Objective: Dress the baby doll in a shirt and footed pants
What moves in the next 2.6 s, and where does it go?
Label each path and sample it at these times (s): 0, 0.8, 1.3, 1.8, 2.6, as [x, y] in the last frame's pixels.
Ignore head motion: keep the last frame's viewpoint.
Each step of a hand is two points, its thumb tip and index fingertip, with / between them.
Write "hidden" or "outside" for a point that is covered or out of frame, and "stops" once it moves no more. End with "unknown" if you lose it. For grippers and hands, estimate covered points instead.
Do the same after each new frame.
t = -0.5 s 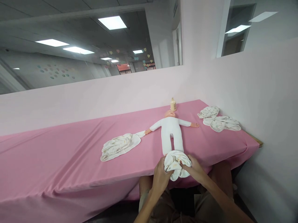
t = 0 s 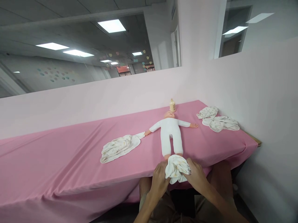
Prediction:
patterned baby pants: [177, 168] [176, 189] hidden [162, 144] [175, 145]
left hand: [171, 171]/[171, 166] [161, 196]/[165, 180] [145, 142]/[156, 126] [150, 100]/[151, 96] [168, 123]/[159, 105]
right hand: [183, 169]/[186, 169] [198, 186]/[190, 173] [190, 138]/[179, 123] [181, 103]/[183, 101] [176, 97]/[178, 88]

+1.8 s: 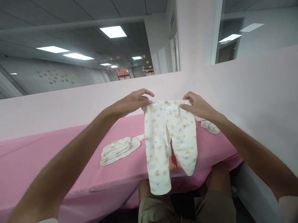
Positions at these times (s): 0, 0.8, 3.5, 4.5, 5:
patterned baby pants: [170, 136] [181, 138] hidden [123, 130] [123, 130]
white baby shirt: [210, 126] [210, 126] [210, 126] [178, 114] [175, 125]
left hand: [153, 103]/[153, 99] [170, 123]/[161, 107] unknown
right hand: [182, 106]/[184, 103] [177, 100]/[179, 92] [203, 134]/[201, 131] [179, 108]/[176, 109] [187, 121]/[185, 121]

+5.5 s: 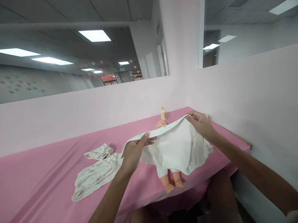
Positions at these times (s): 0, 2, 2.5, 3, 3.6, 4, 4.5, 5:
white baby shirt: [175, 146] [158, 166] [158, 169] [151, 166] [154, 161] [158, 150] [166, 153] [168, 163]
right hand: [186, 116]/[184, 119] [138, 150]/[143, 155] [141, 155]/[146, 159] [172, 147]/[169, 142] [161, 144]/[162, 147] [180, 126]/[179, 129] [181, 126]/[191, 129] [186, 138]/[194, 139]

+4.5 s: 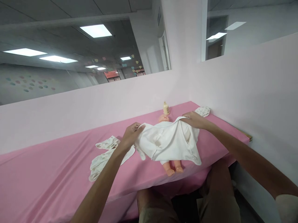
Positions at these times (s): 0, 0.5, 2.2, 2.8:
white baby shirt: [167, 141] [168, 151] [129, 156] [143, 146]
left hand: [146, 125]/[144, 130] [144, 139]/[141, 147] [100, 143]/[101, 148] [143, 133]/[145, 135]
right hand: [180, 119]/[190, 121] [186, 130]/[193, 130] [157, 119]/[160, 121] [158, 121]/[159, 122]

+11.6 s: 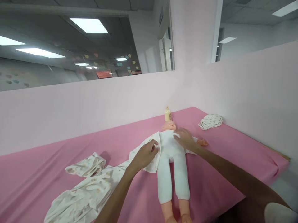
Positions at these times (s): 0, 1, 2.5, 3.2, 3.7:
baby doll: [171, 152] [168, 151] [167, 153] [165, 154] [164, 154]
white baby shirt: [150, 154] [183, 144] [187, 145] [191, 141] [190, 142]
left hand: [159, 147]/[159, 148] [184, 134]/[183, 130] [196, 133]/[191, 133] unknown
right hand: [176, 134]/[174, 134] [195, 145]/[194, 147] [190, 133]/[191, 132] [192, 130]/[192, 128] [190, 130]/[187, 128]

